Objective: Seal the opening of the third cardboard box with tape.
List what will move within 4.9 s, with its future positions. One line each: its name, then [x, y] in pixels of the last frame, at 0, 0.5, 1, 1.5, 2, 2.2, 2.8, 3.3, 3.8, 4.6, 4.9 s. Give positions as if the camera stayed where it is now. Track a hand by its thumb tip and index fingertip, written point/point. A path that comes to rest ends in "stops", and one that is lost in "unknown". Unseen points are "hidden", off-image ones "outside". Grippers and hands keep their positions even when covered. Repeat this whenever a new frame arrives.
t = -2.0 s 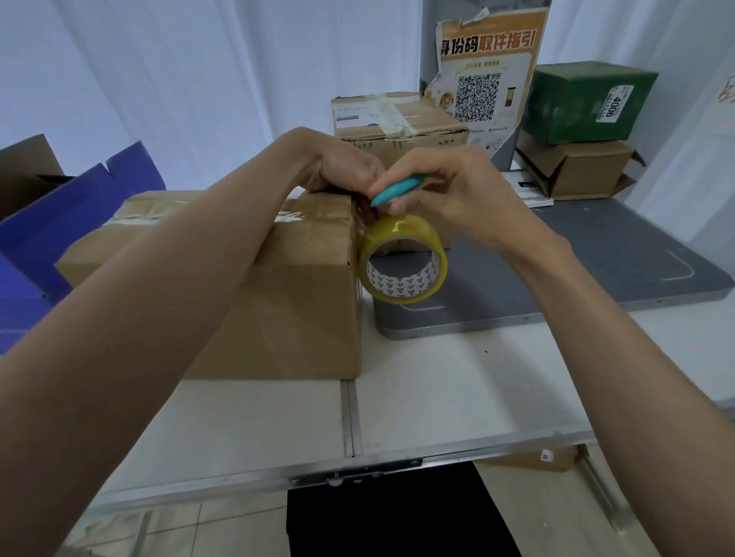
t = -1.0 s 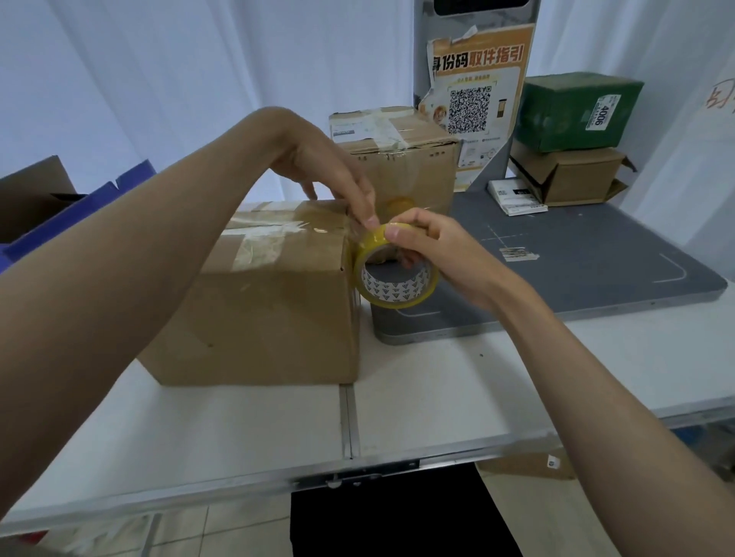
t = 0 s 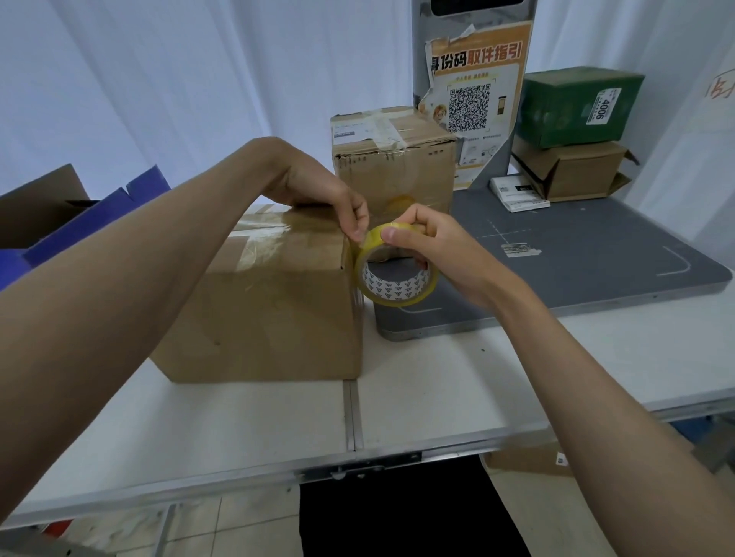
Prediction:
yellow tape roll: [396, 265] [399, 266] [416, 287] [414, 252] [434, 214] [436, 210] [459, 218] [450, 204] [452, 220] [439, 225] [440, 220]
left hand: [356, 251]/[360, 244] [360, 241]/[367, 239] [352, 239]/[361, 234] [370, 232]/[375, 227] [414, 187]/[415, 180] [408, 174]/[411, 175] [458, 175]/[451, 181] [437, 151]/[431, 151] [441, 144]/[432, 134] [433, 146]/[427, 136] [442, 140]/[436, 130]
right hand: [379, 231]/[389, 237] [382, 233]/[396, 238] [401, 259]/[414, 262] [405, 240]/[424, 231] [413, 207]/[446, 198] [413, 205]/[446, 194] [447, 213]/[459, 205] [443, 213]/[461, 200] [450, 194]/[454, 199] [434, 201]/[443, 205] [438, 196]/[445, 202]

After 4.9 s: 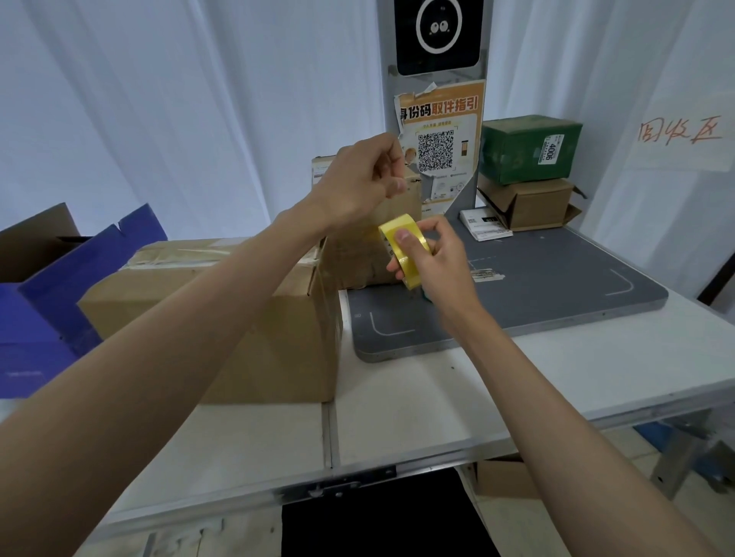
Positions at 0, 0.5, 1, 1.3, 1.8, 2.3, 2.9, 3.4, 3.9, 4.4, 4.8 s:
yellow tape roll: [405, 249] [399, 246] [394, 263] [390, 263] [389, 257] [387, 257] [381, 247] [372, 234] [380, 242] [385, 232] [388, 215]
left hand: [402, 182]/[397, 174] [375, 184]/[381, 180] [349, 168]/[354, 163] [351, 163]/[339, 157] [342, 243]/[305, 230] [342, 255]/[300, 238] [313, 240]/[286, 198] [377, 229]/[370, 193] [367, 233]/[356, 205] [372, 218]/[363, 200] [375, 199]/[371, 171]
right hand: [402, 229]/[410, 234] [390, 234]/[403, 238] [378, 258]/[395, 254] [384, 245]/[394, 249] [386, 231]/[393, 237] [385, 231]/[391, 236] [380, 239]/[389, 237] [370, 245]/[382, 240] [378, 246]/[392, 240] [386, 232]/[399, 228] [385, 218]/[402, 217]

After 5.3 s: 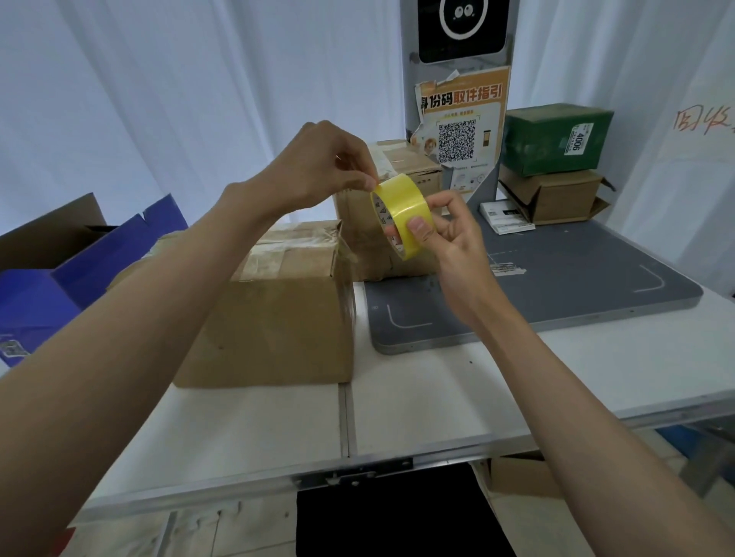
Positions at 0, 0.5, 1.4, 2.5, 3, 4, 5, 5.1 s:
yellow tape roll: [402, 216] [398, 236] [392, 254] [396, 269] [386, 274] [374, 200] [406, 224] [401, 223]
long brown cardboard box: [247, 304] [247, 304] [247, 304] [247, 304] [240, 308] [262, 311] [258, 314] [260, 318]
left hand: [372, 184]/[374, 181] [361, 208]/[360, 213] [376, 204]/[364, 200] [345, 217]/[336, 188] [351, 244]/[325, 209] [320, 302]/[309, 221] [395, 288]/[367, 252] [395, 267]/[364, 228]
right hand: [409, 216]/[420, 212] [407, 227]/[415, 225] [390, 250]/[389, 236] [370, 227]/[391, 228] [347, 261]/[381, 237] [345, 203]/[366, 168] [397, 197]/[400, 192] [387, 199]/[390, 189]

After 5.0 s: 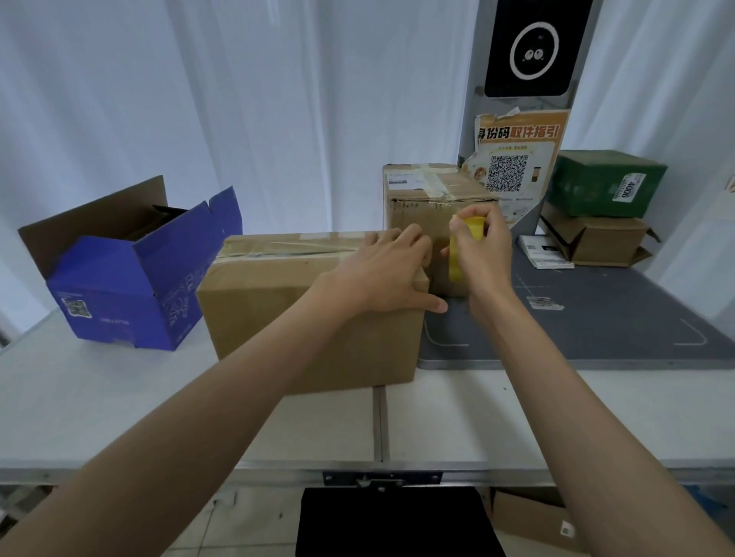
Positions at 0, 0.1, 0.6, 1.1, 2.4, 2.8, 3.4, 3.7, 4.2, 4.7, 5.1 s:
yellow tape roll: [464, 246] [461, 244] [449, 223] [429, 233] [382, 244] [377, 253] [384, 260] [387, 261] [387, 261] [382, 258] [383, 288]
left hand: [448, 305]/[423, 267] [453, 285]/[427, 245] [427, 219]/[428, 184] [406, 204]/[402, 196] [360, 177]/[357, 189] [351, 179]/[351, 197] [341, 179]/[349, 210] [334, 172]/[352, 207] [351, 188]/[353, 196] [356, 172]/[358, 169] [356, 176]/[360, 175]
right hand: [459, 219]/[463, 215] [451, 220]/[456, 212] [426, 193]/[432, 200] [408, 202]/[411, 203] [363, 214]/[397, 172] [369, 222]/[376, 183] [365, 243]/[349, 211] [372, 244]/[351, 206] [372, 243]/[354, 197] [360, 226]/[397, 181] [352, 267]/[383, 231]

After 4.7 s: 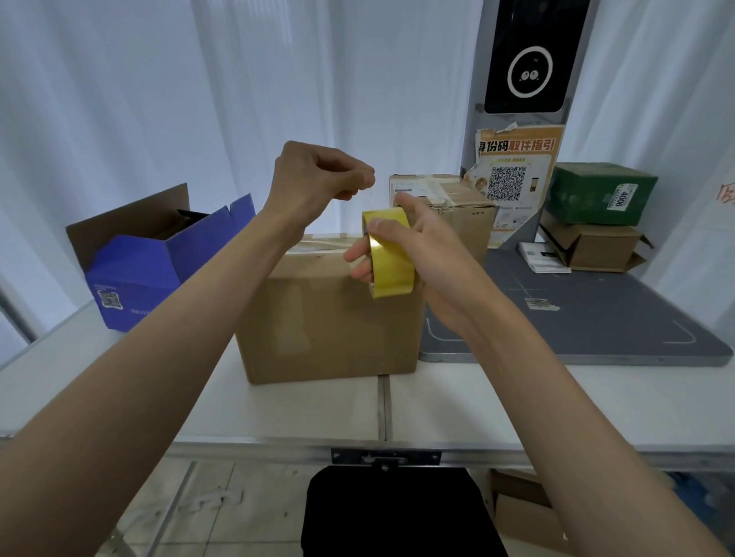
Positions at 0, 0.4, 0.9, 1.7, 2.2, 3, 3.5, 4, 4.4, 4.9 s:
yellow tape roll: [388, 253] [388, 279] [382, 329] [378, 326] [377, 327] [376, 333] [374, 331] [372, 372] [377, 366] [409, 303]
long brown cardboard box: [327, 306] [327, 306] [327, 306] [327, 306] [327, 306] [327, 306] [327, 306] [327, 306] [328, 304] [323, 291]
left hand: [366, 177]/[368, 175] [366, 181]/[369, 180] [357, 191]/[357, 189] [349, 213]/[351, 209] [357, 231]/[346, 228] [363, 206]/[362, 204] [387, 282]/[376, 237] [362, 301]/[376, 239] [348, 296]/[367, 233] [340, 247]/[345, 223]
right hand: [369, 222]/[402, 186] [362, 257]/[389, 229] [364, 304]/[363, 300] [358, 292]/[354, 300] [358, 297]/[356, 301] [357, 305]/[360, 304] [362, 327]/[364, 320] [364, 349]/[351, 377] [358, 360]/[359, 369] [393, 320]/[410, 294]

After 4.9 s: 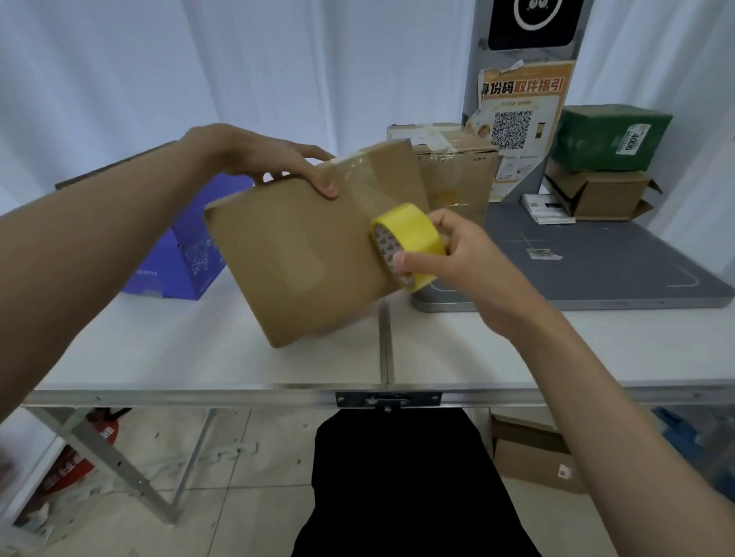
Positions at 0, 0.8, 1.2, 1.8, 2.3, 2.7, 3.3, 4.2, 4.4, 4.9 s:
yellow tape roll: [408, 246] [365, 173] [362, 174] [366, 171] [422, 180] [445, 224] [440, 237] [447, 234] stops
long brown cardboard box: [322, 241] [331, 281] [333, 284] [333, 284] [338, 280] stops
left hand: [336, 192]/[341, 171] [309, 210]/[309, 245] [317, 190]/[314, 210] [332, 188]/[316, 218] [333, 190]/[317, 219] [333, 192]/[316, 220] [368, 195]/[340, 185] [420, 210]/[405, 186] [421, 209]/[405, 186] [413, 210]/[414, 190]
right hand: [392, 262]/[409, 238] [369, 173]/[379, 146] [373, 170]/[382, 145] [391, 166]/[379, 125] [431, 164]/[416, 127] [456, 203]/[437, 181] [453, 219]/[437, 194] [427, 253]/[434, 250] [423, 248]/[420, 257] [420, 243]/[416, 254]

